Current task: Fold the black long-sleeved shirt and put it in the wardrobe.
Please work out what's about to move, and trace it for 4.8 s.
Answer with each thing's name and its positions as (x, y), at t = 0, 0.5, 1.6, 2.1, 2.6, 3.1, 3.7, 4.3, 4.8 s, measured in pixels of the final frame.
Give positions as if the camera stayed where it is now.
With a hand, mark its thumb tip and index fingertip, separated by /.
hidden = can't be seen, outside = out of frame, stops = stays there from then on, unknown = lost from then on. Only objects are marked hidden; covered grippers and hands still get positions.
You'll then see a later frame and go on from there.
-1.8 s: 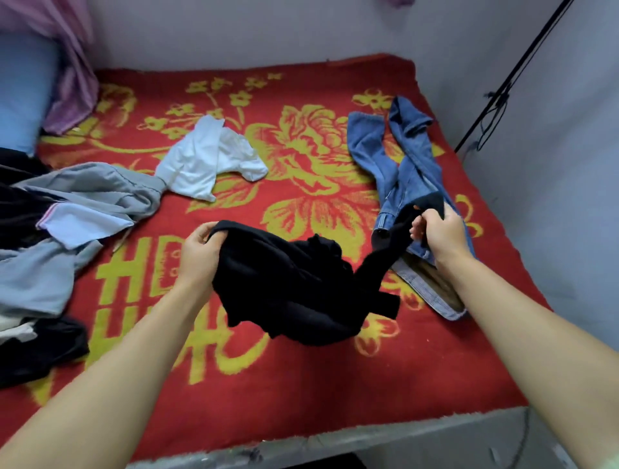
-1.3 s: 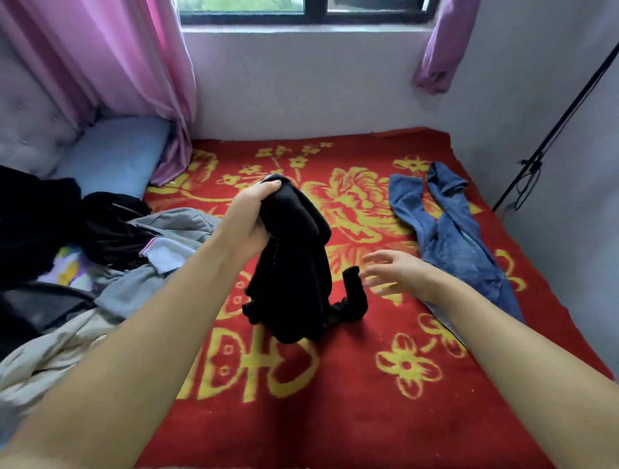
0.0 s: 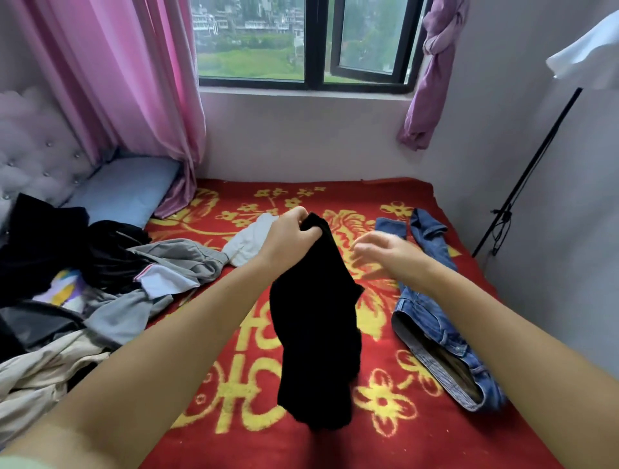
black long-sleeved shirt: (317, 324) (292, 283) (310, 294) (303, 283) (287, 302) (311, 255) (298, 311) (295, 381) (269, 341)
left hand: (315, 227)/(313, 229) (279, 207)/(273, 206) (265, 247)/(255, 249) (268, 221)/(277, 219) (300, 220)/(305, 191) (283, 243)/(279, 228) (236, 205)/(237, 220) (200, 305)/(218, 294) (238, 269)/(233, 271)
right hand: (352, 247)/(347, 249) (368, 221)/(366, 230) (367, 186)/(376, 201) (359, 197)/(361, 198) (280, 188)/(283, 207) (275, 118)/(273, 123) (375, 178)/(388, 198) (376, 307)/(346, 275) (293, 267)/(299, 268)

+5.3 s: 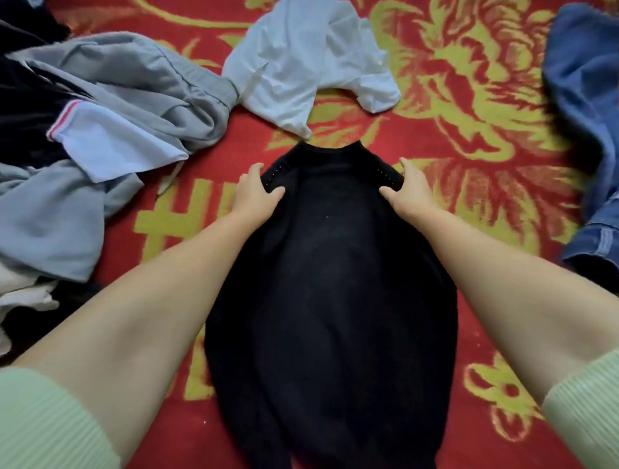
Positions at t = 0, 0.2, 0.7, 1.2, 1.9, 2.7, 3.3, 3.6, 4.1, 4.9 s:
black long-sleeved shirt: (334, 314) (333, 310) (336, 312) (341, 324) (345, 326) (360, 346) (348, 359) (349, 356) outside (355, 388)
left hand: (283, 187)/(262, 167) (259, 231)/(240, 210) (241, 390)/(227, 363) (223, 441)/(225, 430) (312, 405)/(314, 397) (272, 410)/(281, 393) (216, 438)/(235, 425) (174, 420)/(182, 397) outside (371, 452)/(383, 459)
right hand: (382, 187)/(401, 160) (385, 233)/(406, 202) (432, 352)/(443, 323) (436, 425)/(432, 419) (410, 399)/(408, 394) (495, 389)/(460, 389) (483, 405)/(470, 395) (513, 382)/(503, 366) (514, 369)/(509, 365) (369, 401)/(353, 400)

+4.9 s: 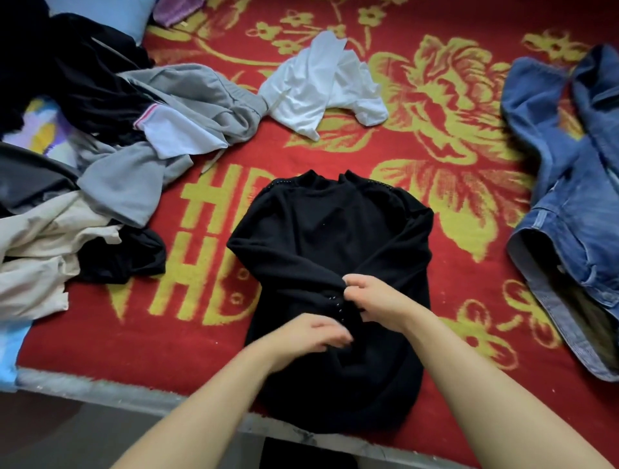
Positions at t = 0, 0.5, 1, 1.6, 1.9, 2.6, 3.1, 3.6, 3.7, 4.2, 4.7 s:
black long-sleeved shirt: (334, 285) (330, 292) (335, 295) (340, 308) (341, 290) (333, 230) (325, 232) (335, 226) (336, 226) (357, 206) (375, 204)
left hand: (342, 333)/(351, 340) (244, 236)/(240, 224) (264, 346)/(251, 338) (259, 412)/(260, 408) (259, 360)/(258, 362) (273, 185)/(276, 188) (287, 214)/(279, 198) (255, 212)/(237, 213) (261, 208)/(247, 212) (321, 166)/(320, 169) (426, 201)/(424, 192)
right hand: (344, 301)/(332, 297) (391, 290)/(401, 279) (413, 358)/(427, 345) (430, 417)/(427, 412) (431, 359)/(424, 354) (387, 186)/(391, 187) (353, 212)/(361, 197) (266, 309)/(279, 260) (267, 303)/(280, 254) (328, 240)/(332, 235) (409, 260)/(424, 258)

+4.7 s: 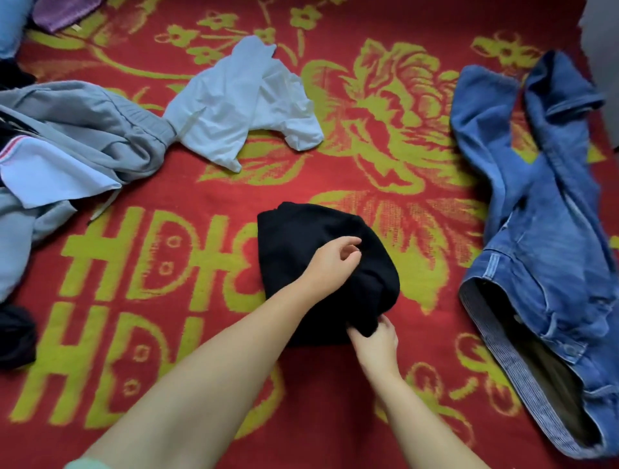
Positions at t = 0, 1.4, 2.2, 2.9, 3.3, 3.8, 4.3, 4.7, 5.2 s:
black long-sleeved shirt: (305, 251) (297, 291) outside hidden hidden hidden outside outside outside
left hand: (357, 255)/(357, 241) (240, 313)/(256, 244) unknown
right hand: (344, 323)/(366, 313) (328, 276)/(301, 239) outside unknown

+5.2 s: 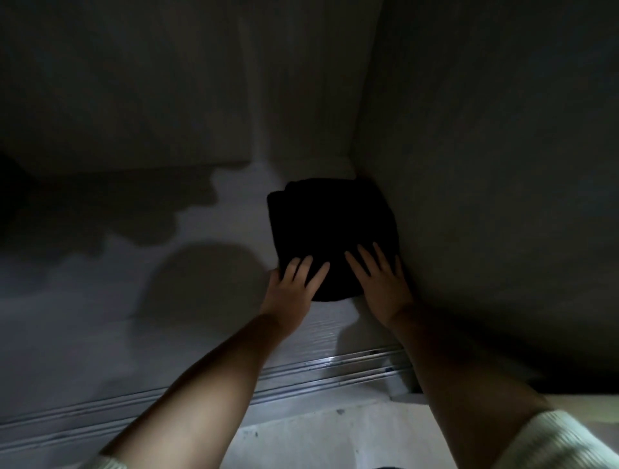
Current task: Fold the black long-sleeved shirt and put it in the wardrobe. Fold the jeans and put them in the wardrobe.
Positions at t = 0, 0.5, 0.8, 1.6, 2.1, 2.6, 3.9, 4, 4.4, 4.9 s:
black long-sleeved shirt: (331, 235) (360, 193) (360, 193) hidden hidden hidden hidden hidden hidden hidden
left hand: (299, 320)/(316, 271) (312, 189)/(323, 123) unknown
right hand: (371, 300)/(351, 261) (411, 189)/(400, 154) unknown

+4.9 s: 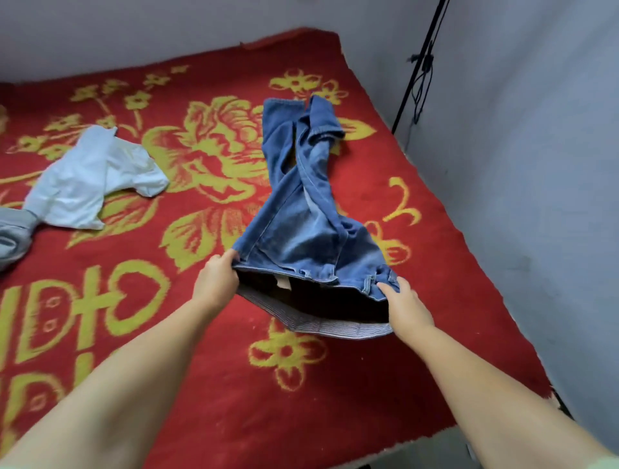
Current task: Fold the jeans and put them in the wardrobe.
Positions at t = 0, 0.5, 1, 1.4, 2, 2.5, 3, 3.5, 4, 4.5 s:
blue jeans: (308, 227) (250, 305) (246, 335) (203, 316) (71, 283) (29, 239) outside hidden outside (157, 291)
left hand: (226, 272)/(238, 261) (108, 448)/(133, 420) outside (11, 409)/outside unknown
right hand: (400, 310)/(382, 281) (372, 370)/(349, 372) (392, 358)/(373, 337) (311, 338)/(272, 361) outside unknown

